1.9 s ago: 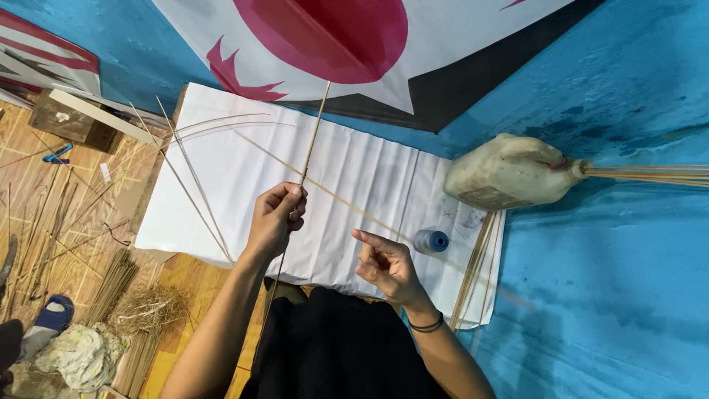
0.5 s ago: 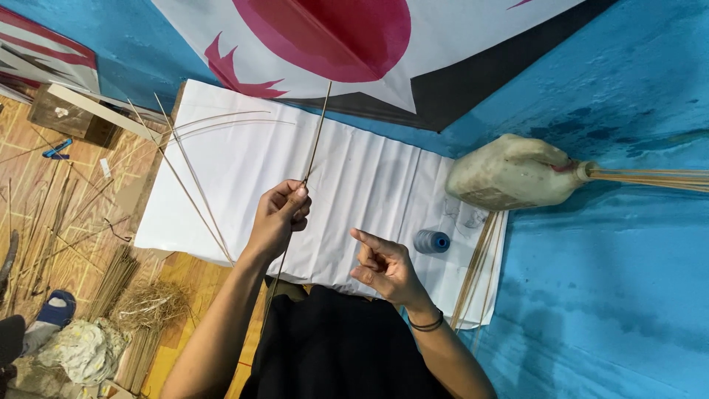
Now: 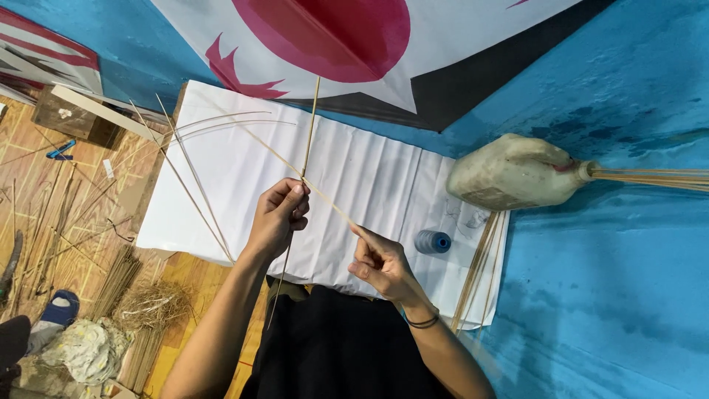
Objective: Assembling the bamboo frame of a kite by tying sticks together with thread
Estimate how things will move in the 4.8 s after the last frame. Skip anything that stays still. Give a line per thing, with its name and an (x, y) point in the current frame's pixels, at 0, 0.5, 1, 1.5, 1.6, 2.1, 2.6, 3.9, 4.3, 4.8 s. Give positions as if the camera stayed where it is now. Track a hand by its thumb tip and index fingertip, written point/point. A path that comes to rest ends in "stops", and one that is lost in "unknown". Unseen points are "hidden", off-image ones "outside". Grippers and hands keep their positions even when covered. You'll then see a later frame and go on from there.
cross-shaped bamboo kite frame: (304, 180) (304, 180) (306, 184) (309, 190) (310, 192) (311, 193) (314, 201) (304, 201) (320, 229) (291, 198)
left hand: (301, 185)/(307, 191) (305, 188)/(305, 193) (305, 189)/(306, 198) (308, 196)/(305, 204) (308, 198)/(306, 203) (301, 193)/(314, 205) (312, 203)/(314, 204) (292, 202)/(297, 202) (311, 226)/(316, 225) (289, 198)/(293, 199)
right hand: (349, 265)/(349, 222) (344, 268)/(346, 225) (342, 270)/(343, 228) (343, 275)/(345, 229) (343, 274)/(346, 230) (348, 272)/(353, 226) (381, 239)/(369, 230) (352, 219)/(341, 214) (334, 175)/(328, 175) (348, 235)/(338, 235)

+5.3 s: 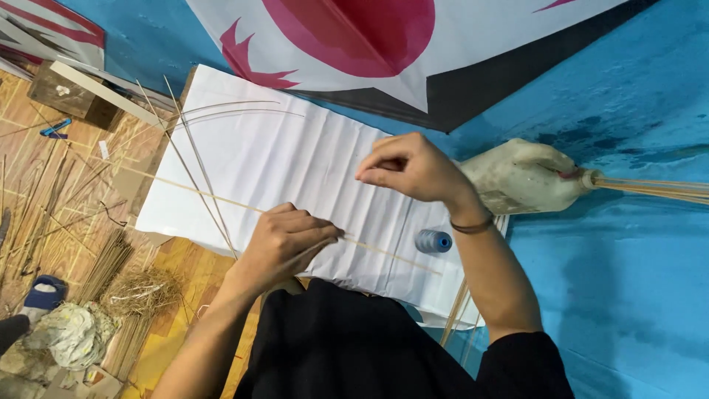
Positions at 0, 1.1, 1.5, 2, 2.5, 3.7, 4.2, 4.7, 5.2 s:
cross-shaped bamboo kite frame: (341, 236) (327, 211) (331, 213) (319, 206) (318, 207) (305, 189) (207, 167) (314, 202) (318, 200)
left hand: (334, 233)/(339, 233) (324, 211)/(324, 211) (329, 215)/(329, 214) (314, 217)/(311, 204) (316, 212)/(312, 206) (297, 189)/(299, 200) (197, 161)/(198, 160) (310, 201)/(309, 206) (308, 201)/(312, 205)
right hand: (359, 176)/(357, 178) (368, 242)/(358, 241) (379, 221)/(368, 220) (314, 266)/(309, 259) (336, 243)/(325, 236) (358, 261)/(350, 242) (417, 231)/(417, 240) (330, 227)/(326, 187) (336, 202)/(328, 207)

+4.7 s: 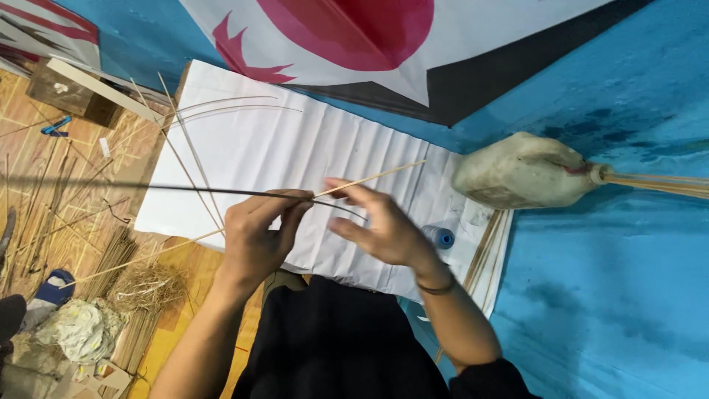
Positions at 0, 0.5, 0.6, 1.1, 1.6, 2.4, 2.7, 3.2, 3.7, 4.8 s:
cross-shaped bamboo kite frame: (311, 198) (316, 197) (317, 196) (338, 209) (304, 171) (199, 163) (271, 167) (276, 163) (305, 192) (335, 220)
left hand: (307, 198)/(306, 203) (305, 197)/(310, 201) (307, 196)/(310, 198) (327, 203)/(328, 211) (298, 173)/(302, 179) (194, 158)/(199, 162) (267, 167)/(270, 176) (269, 163)/(275, 167) (298, 189)/(304, 193) (334, 221)/(331, 226)
right hand: (328, 224)/(323, 182) (334, 198)/(326, 203) (334, 200)/(324, 206) (376, 193)/(382, 197) (367, 225)/(356, 221) (421, 234)/(426, 191) (276, 227)/(309, 171) (346, 201)/(338, 213) (394, 169)/(388, 181) (325, 173)/(319, 179)

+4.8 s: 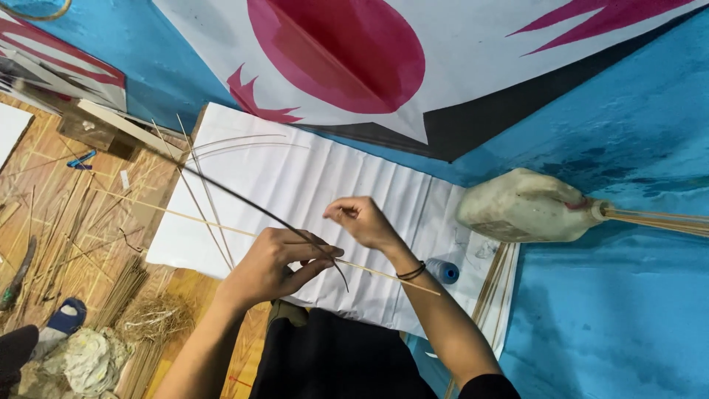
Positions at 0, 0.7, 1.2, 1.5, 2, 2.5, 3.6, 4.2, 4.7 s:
cross-shaped bamboo kite frame: (333, 258) (324, 251) (326, 234) (327, 235) (322, 232) (321, 234) (325, 236) (330, 236) (331, 241)
left hand: (332, 259)/(330, 264) (321, 253)/(321, 257) (323, 236)/(327, 235) (327, 237)/(333, 236) (320, 232)/(321, 234) (318, 234)/(320, 234) (325, 235)/(325, 239) stops
right hand: (327, 209)/(322, 215) (346, 239)/(339, 251) (338, 264)/(330, 263) (339, 266)/(326, 266) (352, 259)/(339, 260) (356, 241)/(345, 234) (347, 260)/(333, 263) (353, 240)/(344, 238) (352, 244)/(349, 244)

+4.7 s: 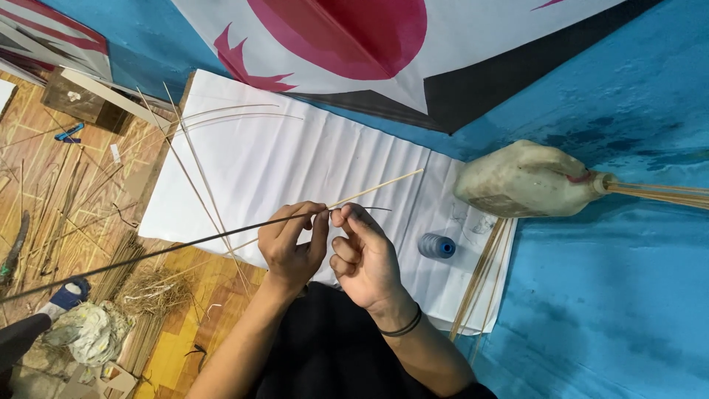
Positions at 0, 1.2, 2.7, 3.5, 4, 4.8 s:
cross-shaped bamboo kite frame: (328, 209) (126, 181) (350, 153) (348, 159) stops
left hand: (323, 205)/(324, 209) (131, 184)/(113, 167) (348, 158)/(346, 147) (347, 167)/(345, 160) (347, 168)/(346, 164) (347, 170)/(346, 168)
right hand: (350, 213)/(347, 213) (557, 177)/(554, 170) (367, 150)/(366, 148) (364, 154)/(356, 161) (365, 151)/(359, 153) (360, 155)/(367, 167)

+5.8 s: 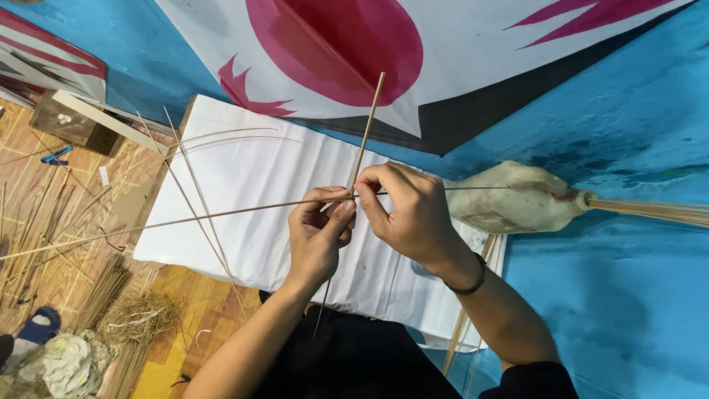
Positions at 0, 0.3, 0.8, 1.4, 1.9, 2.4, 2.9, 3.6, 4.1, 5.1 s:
right hand: (357, 181)/(358, 185) (358, 184)/(356, 189) (351, 183)/(356, 188) (359, 189)/(365, 200) (356, 196)/(349, 196) (364, 189)/(356, 192) (360, 192)/(368, 209) (355, 201)/(364, 206) (353, 196)/(377, 220) (354, 199)/(365, 208)

